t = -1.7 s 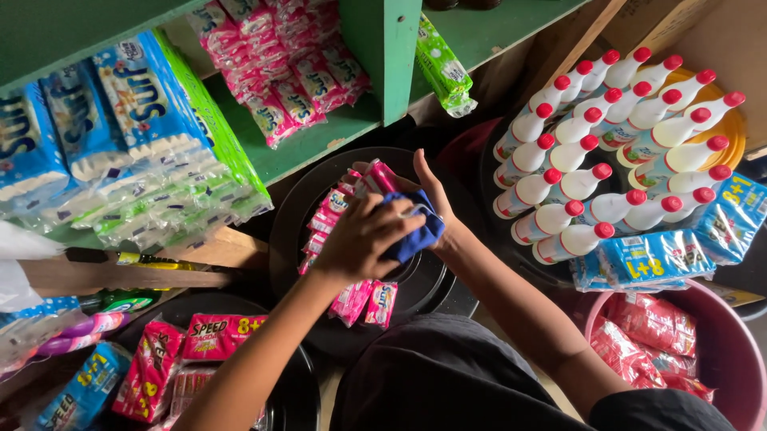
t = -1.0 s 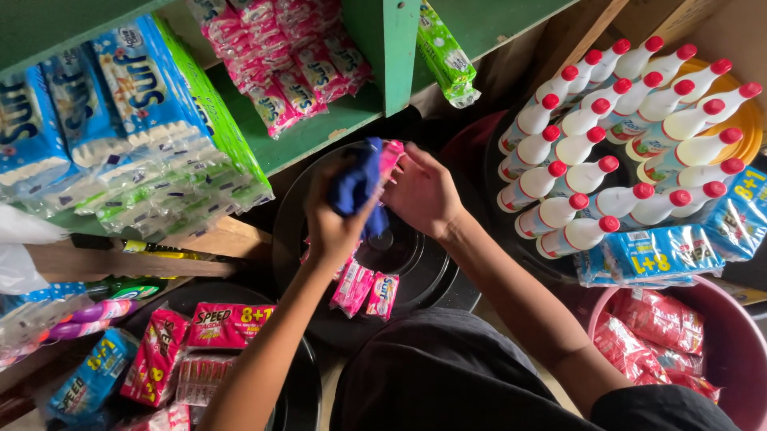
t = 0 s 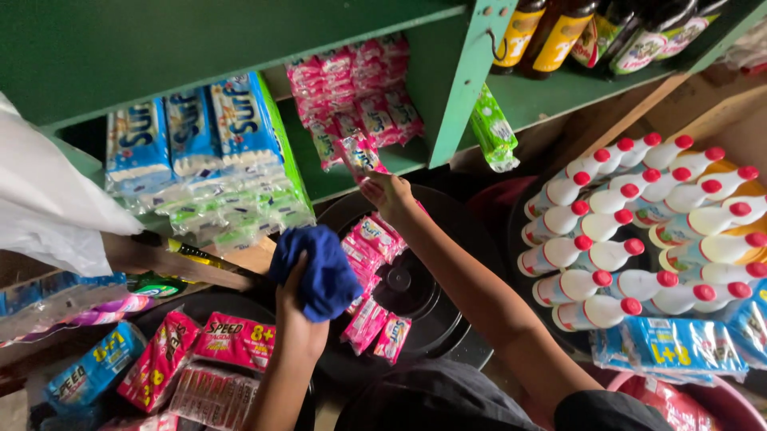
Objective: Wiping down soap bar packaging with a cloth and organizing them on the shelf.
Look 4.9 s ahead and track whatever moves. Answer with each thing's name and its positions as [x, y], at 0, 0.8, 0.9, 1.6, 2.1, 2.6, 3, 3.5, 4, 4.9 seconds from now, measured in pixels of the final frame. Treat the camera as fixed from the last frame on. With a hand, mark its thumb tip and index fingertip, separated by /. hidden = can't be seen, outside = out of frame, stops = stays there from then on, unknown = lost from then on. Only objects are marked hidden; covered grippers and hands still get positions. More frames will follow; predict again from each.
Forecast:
blue cloth: [316, 271] [308, 311] [310, 309] [293, 275] [270, 343] [341, 290] [435, 264] [429, 234] [434, 234] [386, 219]
pink Surf soap bar: [358, 157] [354, 116] stops
pink Surf soap bar: [393, 338] [393, 338] [393, 338] [393, 338] [405, 328] [445, 289] [459, 258] [385, 221] [388, 217] [419, 245]
left hand: [301, 256]/[314, 249] [327, 331]/[296, 302] [329, 329]/[298, 298] [268, 265]/[278, 264] [248, 331]/[252, 354] [321, 277]/[330, 274] [448, 279]/[434, 253] [442, 250]/[439, 223] [437, 247]/[439, 223] [396, 229]/[396, 206]
right hand: [368, 169]/[375, 175] [361, 144]/[351, 149] [359, 142]/[350, 144] [392, 213]/[389, 203] [392, 338]/[420, 333] [445, 307]/[449, 297] [444, 278]/[442, 260] [449, 246]/[431, 251] [434, 239]/[418, 244] [436, 228]/[419, 242]

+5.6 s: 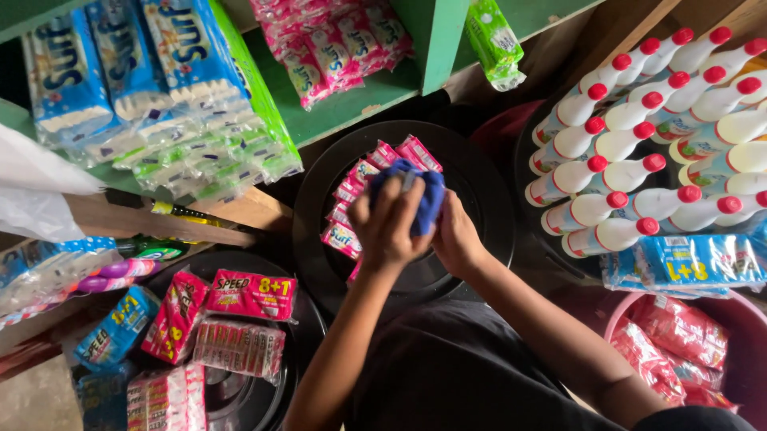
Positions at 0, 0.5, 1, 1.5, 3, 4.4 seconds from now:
blue cloth: [417, 194] [394, 195] [437, 210] [419, 183] [398, 170] [329, 184]
pink Surf soap bar: [431, 202] [437, 198] [437, 169] [440, 224] [379, 108] [383, 168]
left hand: [429, 203]/[423, 176] [426, 198]/[400, 177] [446, 228]/[449, 192] [432, 201]/[430, 175] [395, 173]/[393, 148] [350, 173]/[331, 161]
right hand: [440, 190]/[423, 196] [471, 166]/[448, 182] [479, 184]/[453, 187] [455, 201]/[433, 202] [412, 134]/[385, 132] [385, 161]/[383, 157]

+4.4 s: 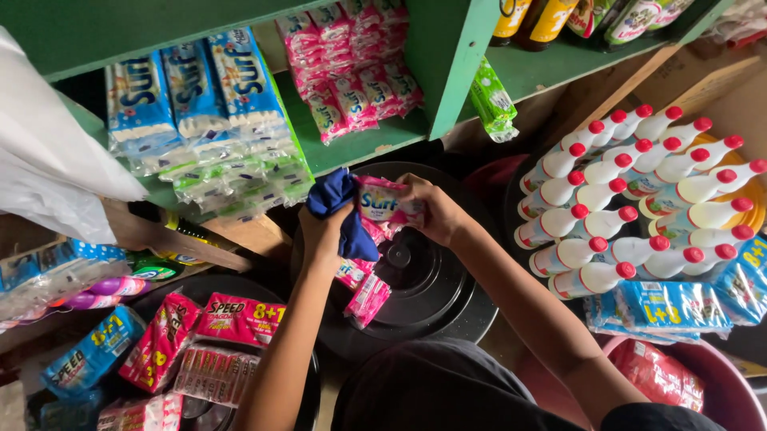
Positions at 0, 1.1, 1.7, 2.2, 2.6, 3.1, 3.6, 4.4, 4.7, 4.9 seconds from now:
blue cloth: [342, 210] [332, 157] [346, 238] [318, 335] [334, 366] [369, 305] [455, 228] [426, 202] [480, 212] [506, 213]
pink Surf soap bar: [388, 201] [354, 107] [360, 121] stops
pink Surf soap bar: [414, 203] [414, 203] [414, 203] [414, 203] [417, 214] [439, 242] [470, 253] [452, 236] [486, 246] [516, 248]
left hand: [361, 200]/[344, 190] [343, 147]/[334, 153] [362, 219]/[337, 225] [303, 327]/[313, 321] [311, 360]/[320, 354] [355, 292]/[346, 287] [470, 240]/[463, 213] [449, 222]/[443, 196] [494, 239]/[492, 206] [534, 232]/[523, 196]
right hand: [396, 189]/[394, 187] [347, 140]/[345, 125] [345, 139]/[339, 135] [413, 201]/[408, 195] [418, 235]/[426, 203] [460, 231]/[443, 239] [475, 239]/[455, 240] [483, 217]/[446, 220] [506, 224]/[493, 240] [551, 229]/[524, 237]

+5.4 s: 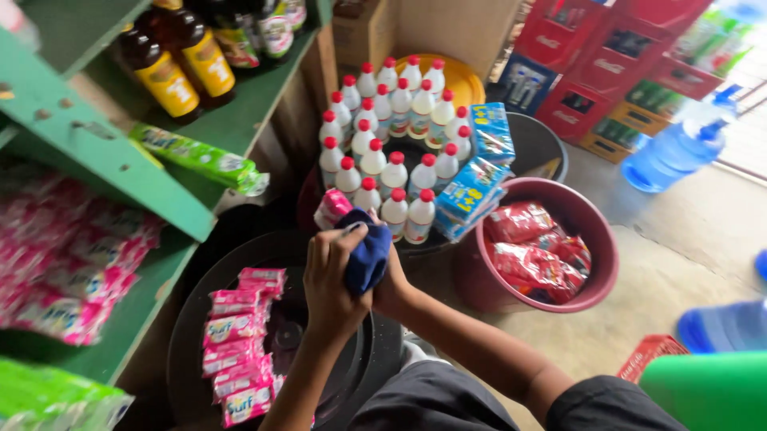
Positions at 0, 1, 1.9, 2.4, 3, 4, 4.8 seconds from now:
blue cloth: [366, 251] [219, 296] [225, 317] [170, 342] [265, 377] [188, 390] [170, 381]
pink Surf soap bar: [334, 210] [251, 311] [159, 345] [230, 330] [220, 321] [144, 255] [124, 219]
left hand: [371, 255]/[363, 223] [246, 298]/[215, 275] [241, 319]/[212, 303] [201, 321]/[162, 324] [256, 379]/[264, 354] [188, 377]/[171, 375] [166, 360]/[151, 365]
right hand: [370, 220]/[347, 232] [232, 280]/[230, 304] [191, 302]/[201, 327] [208, 290]/[217, 309] [230, 283]/[213, 311] [164, 272]/[162, 256] [137, 233]/[158, 228]

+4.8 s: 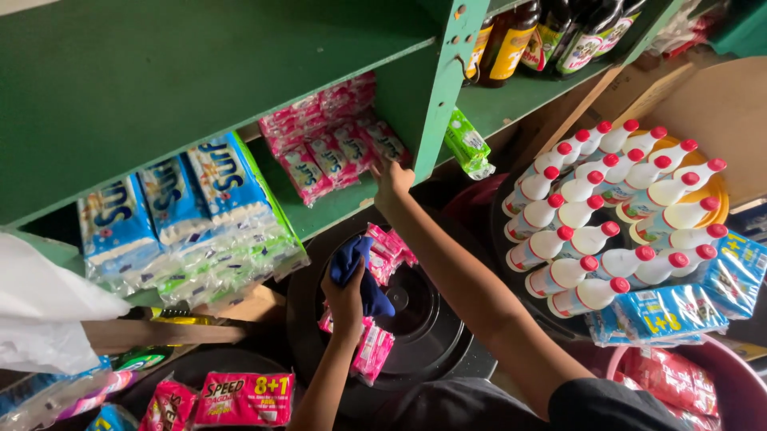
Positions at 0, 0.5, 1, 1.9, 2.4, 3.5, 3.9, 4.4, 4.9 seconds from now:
blue cloth: [358, 273] [354, 280] [356, 285] [372, 377] [397, 326] [481, 274] [460, 273] [438, 293] [404, 299]
pink Surf soap bar: [404, 248] [404, 248] [408, 241] [413, 234] [446, 244] [444, 283] [420, 279] [433, 302] [451, 332]
left hand: [368, 257]/[353, 253] [365, 261]/[346, 267] [362, 266]/[345, 270] [349, 374]/[357, 367] [378, 316]/[381, 318] [489, 283]/[475, 266] [471, 283]/[457, 259] [460, 301]/[441, 276] [437, 303]/[405, 277]
right hand: [386, 158]/[394, 164] [361, 174]/[391, 165] [358, 170]/[381, 146] [416, 256]/[424, 227] [459, 241]/[442, 249] [471, 266]/[450, 278] [455, 266]/[441, 279] [456, 273]/[443, 295] [454, 275]/[433, 293]

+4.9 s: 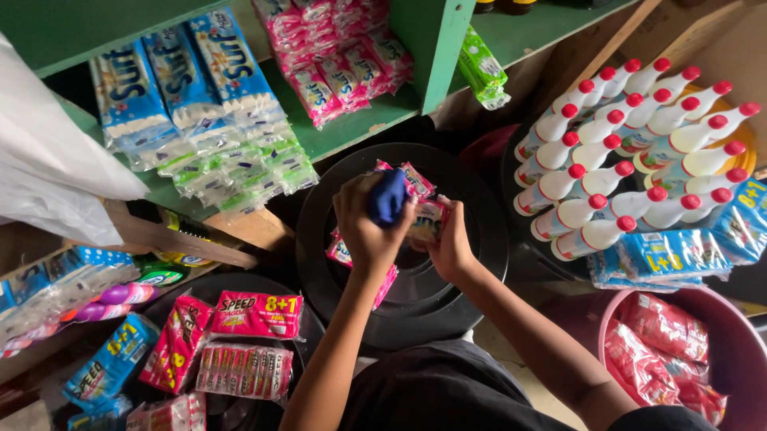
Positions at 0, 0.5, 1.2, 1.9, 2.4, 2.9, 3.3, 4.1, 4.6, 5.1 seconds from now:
blue cloth: [387, 198] [450, 249] [420, 206] [414, 211] [382, 229] [346, 208] [348, 216] [368, 252] [367, 269] [390, 297]
pink Surf soap bar: [427, 221] [423, 202] [435, 238] [413, 216] [397, 201] [389, 168] [387, 98] [371, 66] [371, 66] hidden
left hand: [418, 203]/[390, 177] [447, 249]/[455, 236] [431, 221]/[427, 192] [432, 218]/[407, 189] [395, 210]/[390, 204] [350, 182]/[348, 187] [356, 212]/[348, 204] [367, 241]/[365, 237] [360, 258]/[373, 257] [384, 298]/[380, 292]
right hand: [441, 187]/[420, 206] [444, 192]/[411, 205] [443, 182]/[408, 204] [429, 170]/[402, 197] [405, 185]/[397, 170] [408, 161]/[407, 159] [392, 95]/[397, 97] [372, 92]/[383, 82] [417, 139]/[409, 131] [419, 215]/[433, 196]

